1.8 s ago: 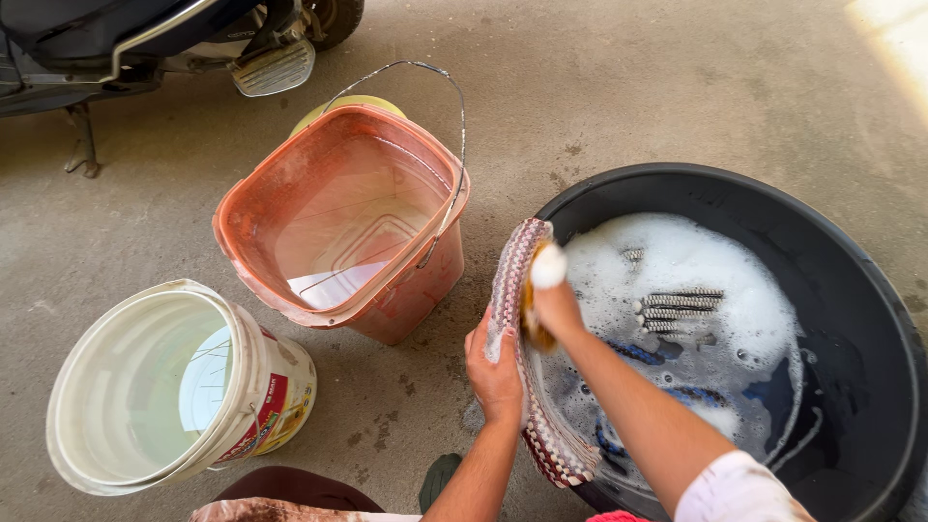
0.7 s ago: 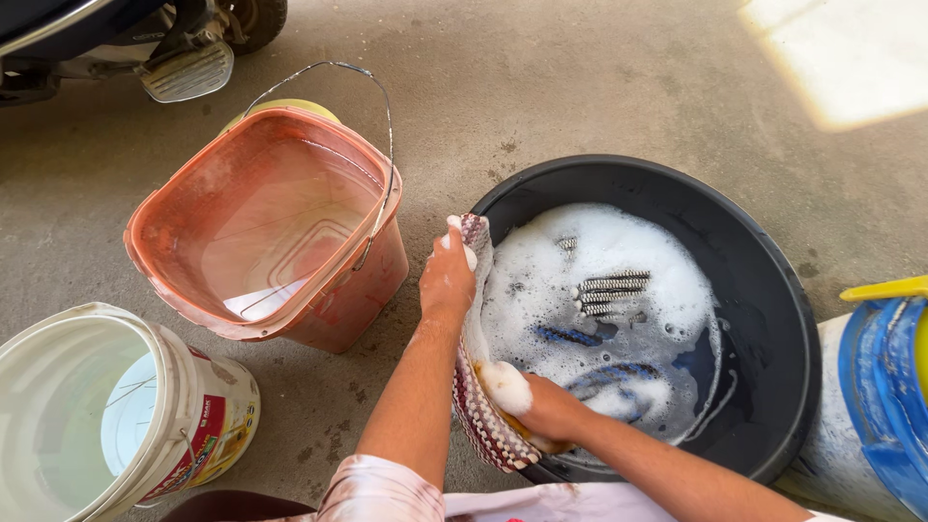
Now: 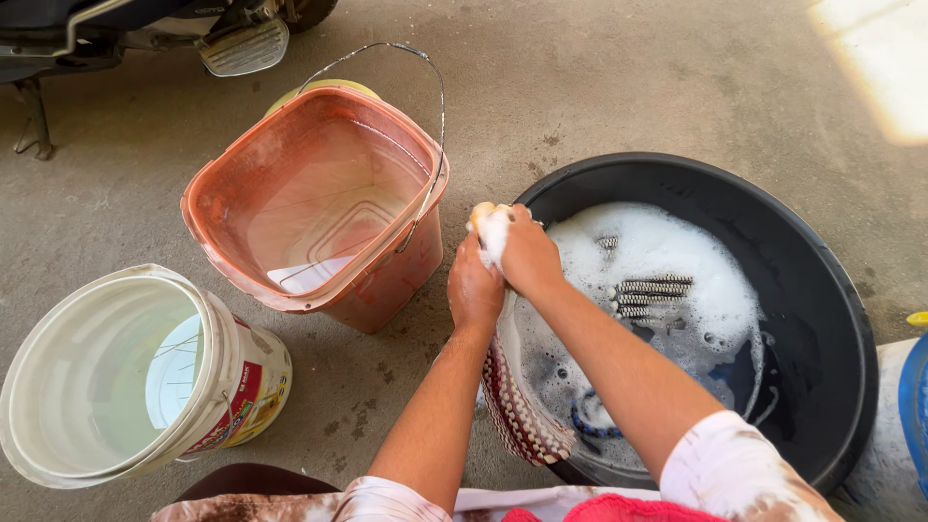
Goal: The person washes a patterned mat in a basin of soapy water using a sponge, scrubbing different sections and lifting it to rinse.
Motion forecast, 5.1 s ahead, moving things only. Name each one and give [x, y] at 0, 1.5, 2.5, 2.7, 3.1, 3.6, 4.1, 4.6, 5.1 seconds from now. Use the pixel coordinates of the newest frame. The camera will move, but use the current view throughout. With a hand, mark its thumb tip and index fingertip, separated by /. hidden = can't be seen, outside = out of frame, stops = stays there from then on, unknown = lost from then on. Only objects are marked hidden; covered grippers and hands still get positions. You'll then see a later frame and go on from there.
maroon and white patterned mat: [508, 377] [494, 332] [494, 332] [494, 332] [494, 332] [485, 430] [490, 406] [498, 357] [498, 351]
yellow-orange sponge: [489, 225] [508, 370] [661, 279] [624, 299] [506, 323] [473, 326] [476, 310] [500, 243] [498, 217]
left hand: [488, 259]/[474, 230] [490, 393]/[483, 352] [687, 299]/[639, 234] [634, 311]/[618, 237] [510, 304]/[480, 290] [485, 349]/[491, 308] [471, 344]/[476, 298] [480, 259]/[486, 227] [476, 227]/[482, 215]
right hand: [487, 244]/[491, 228] [493, 396]/[494, 339] [692, 300]/[675, 238] [637, 336]/[653, 239] [526, 314]/[516, 295] [473, 374]/[488, 321] [496, 371]/[502, 320] [490, 283]/[491, 231] [487, 255]/[501, 231]

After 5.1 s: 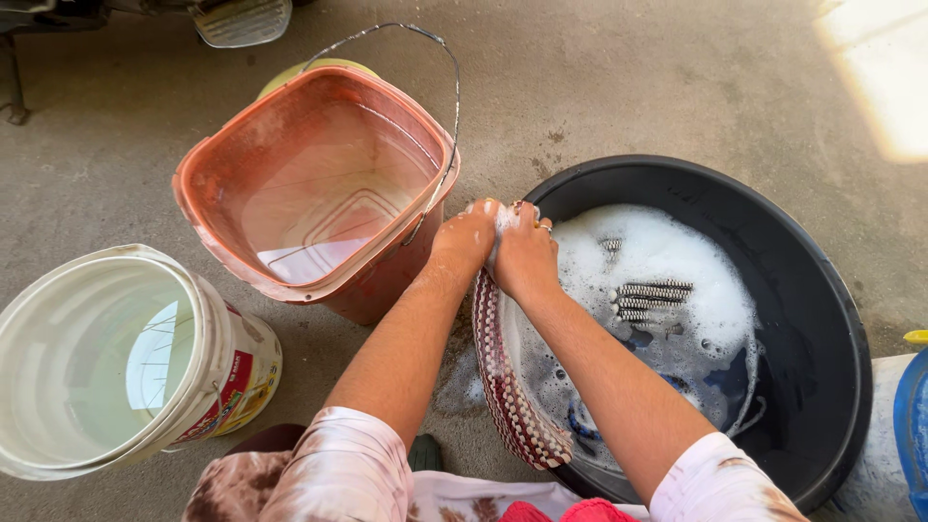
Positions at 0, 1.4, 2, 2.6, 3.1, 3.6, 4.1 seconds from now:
maroon and white patterned mat: [505, 355] [509, 342] [517, 320] [505, 367] [511, 315] [523, 360] [640, 419]
yellow-orange sponge: [508, 218] [511, 408] [517, 360] [484, 279] [484, 373] [602, 403] [736, 330]
left hand: [484, 227]/[490, 215] [515, 433]/[507, 415] [495, 360]/[490, 352] [462, 300]/[450, 263] [474, 354]/[496, 367] [489, 317]/[491, 314] [688, 311]/[683, 294]
right hand: [495, 256]/[511, 232] [533, 475]/[530, 423] [510, 395]/[510, 354] [490, 301]/[497, 271] [503, 405]/[512, 358] [613, 413]/[603, 400] [761, 348]/[743, 318]

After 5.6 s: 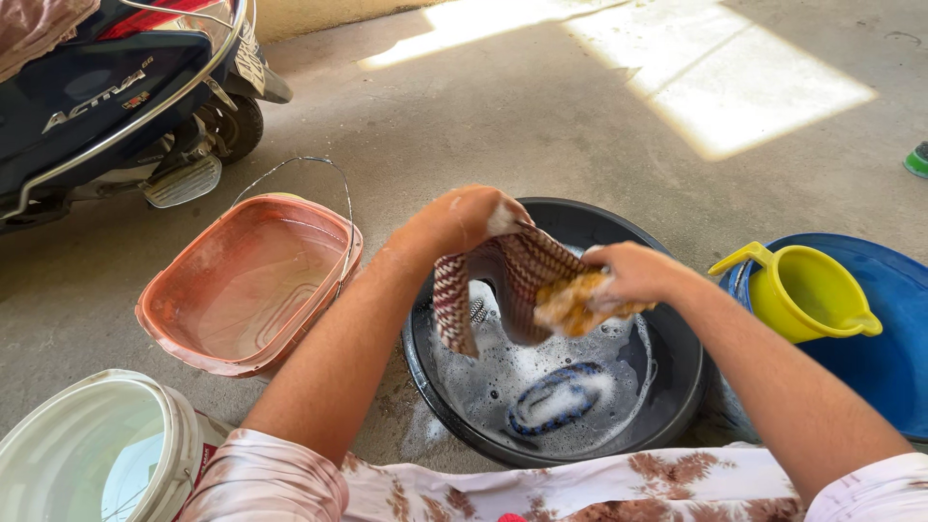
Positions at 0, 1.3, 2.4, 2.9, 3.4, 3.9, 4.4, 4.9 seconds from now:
maroon and white patterned mat: [510, 276] [550, 256] [410, 323] [407, 306] [414, 300] [409, 295] [408, 339] [412, 355]
yellow-orange sponge: [583, 302] [630, 218] [394, 428] [429, 346] [382, 335] [365, 335] [395, 247] [361, 311]
left hand: [496, 227]/[529, 221] [451, 214]/[452, 201] [372, 274]/[382, 264] [347, 369]/[349, 370] [418, 389]/[399, 397] [429, 393]/[402, 416] [430, 403]/[395, 428] [429, 403]/[397, 406]
right hand: [592, 306]/[580, 273] [642, 217]/[664, 187] [400, 418]/[399, 401] [442, 340]/[436, 327] [403, 341]/[387, 325] [369, 352]/[370, 329] [395, 248]/[393, 244] [359, 322]/[364, 308]

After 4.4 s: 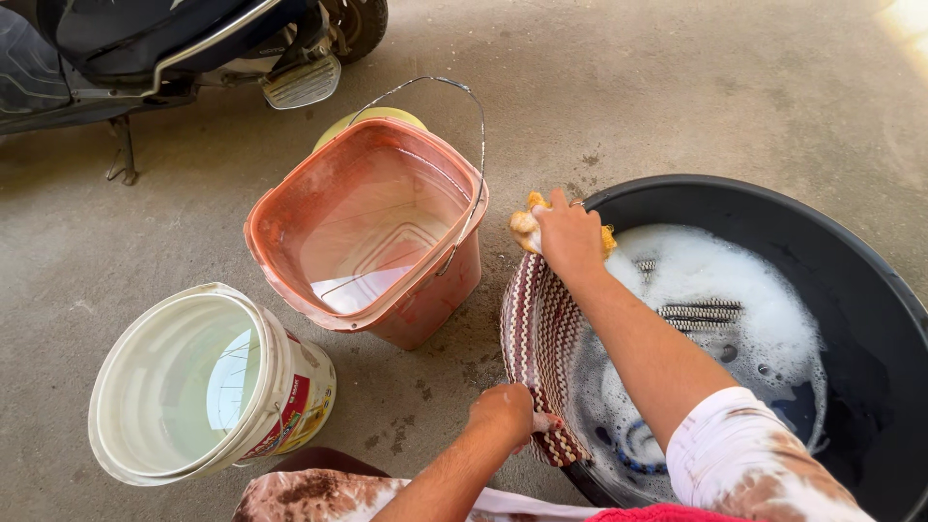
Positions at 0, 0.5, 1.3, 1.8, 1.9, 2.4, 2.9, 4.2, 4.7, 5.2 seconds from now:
maroon and white patterned mat: [539, 341] [539, 359] [542, 296] [528, 343] [528, 345] [530, 312] [521, 358] [511, 352] stops
yellow-orange sponge: [544, 228] [498, 304] [503, 324] [532, 234] [526, 244] [497, 382] [502, 306] [520, 434] [506, 291] [519, 261]
left hand: [558, 426]/[513, 442] [557, 427]/[515, 413] [562, 423]/[517, 427] [562, 427]/[517, 425] [562, 425]/[516, 425] [526, 450]/[523, 435] [551, 441]/[534, 437] [472, 345]/[471, 342] [468, 344]/[467, 335] [468, 350]/[469, 343]
right hand: [545, 229]/[542, 223] [494, 317]/[500, 300] [501, 339]/[510, 312] [533, 237]/[535, 231] [526, 250]/[529, 245] [509, 401]/[505, 374] [516, 314]/[514, 299] [543, 450]/[524, 433] [514, 298]/[513, 286] [520, 274]/[529, 267]

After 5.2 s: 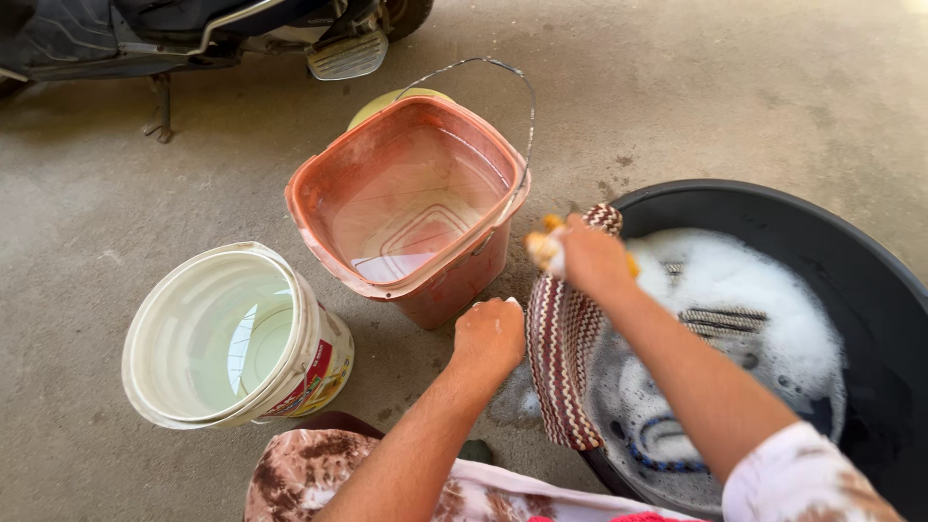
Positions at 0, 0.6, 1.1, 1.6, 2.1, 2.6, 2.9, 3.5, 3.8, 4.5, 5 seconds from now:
maroon and white patterned mat: [563, 334] [563, 334] [602, 341] [601, 338] [592, 348] [569, 356] [553, 310] [553, 329] [558, 382] [539, 335] [553, 302]
yellow-orange sponge: [557, 246] [559, 416] [665, 436] [679, 421] [713, 444] [659, 373] [536, 354] [532, 365] [524, 312] [580, 223] [524, 360]
left hand: [506, 328]/[506, 321] [528, 342]/[510, 328] [557, 355]/[522, 332] [578, 357]/[525, 310] [600, 432]/[586, 364] [594, 458]/[599, 444] [589, 476]/[590, 466] [572, 470]/[578, 469] [570, 475]/[573, 474] [583, 480]/[587, 477] [584, 481]/[589, 476]
right hand: [558, 260]/[566, 253] [570, 444]/[568, 419] [650, 416]/[636, 396] [621, 433]/[605, 418] [649, 457]/[636, 449] [645, 348]/[646, 327] [535, 336]/[541, 322] [552, 388]/[540, 364] [531, 331]/[532, 312] [568, 230]/[564, 221] [530, 376]/[521, 362]

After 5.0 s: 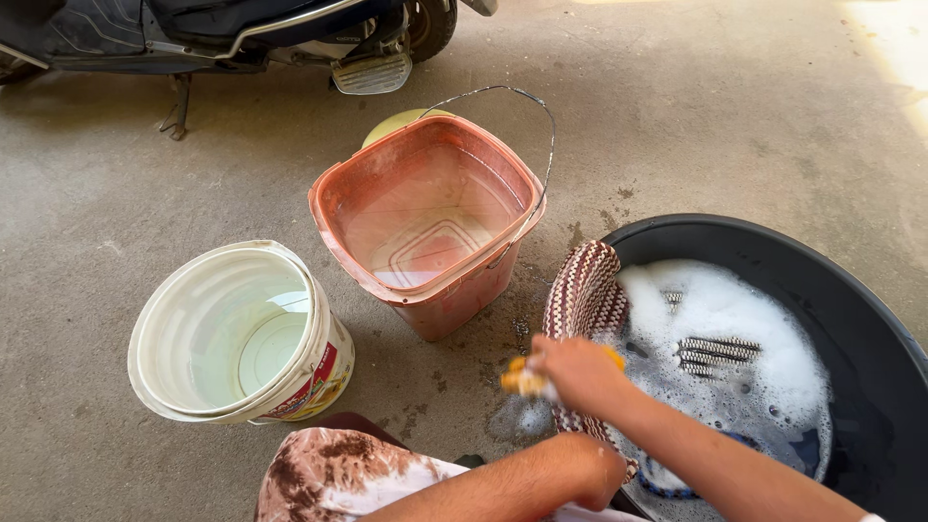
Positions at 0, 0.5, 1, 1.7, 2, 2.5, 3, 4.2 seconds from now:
maroon and white patterned mat: [583, 316] [583, 316] [571, 359] [571, 356] [583, 315] [580, 303] [572, 340] [586, 336]
yellow-orange sponge: [539, 374] [540, 384] [573, 279] [568, 272] [557, 372] [550, 347] [578, 251] [573, 429]
left hand: [590, 497]/[593, 494] [585, 513]/[593, 504] [602, 501]/[606, 492] [602, 493]/[606, 477] [593, 499]/[602, 480] [603, 479]/[606, 472] [565, 441]/[573, 425] [553, 399]/[547, 404]
right hand: [544, 389]/[535, 376] [553, 398]/[536, 391] [546, 303]/[544, 285] [558, 291]/[557, 270] [546, 396]/[546, 385] [545, 368]/[539, 354] [571, 250]/[574, 242] [576, 462]/[581, 436]

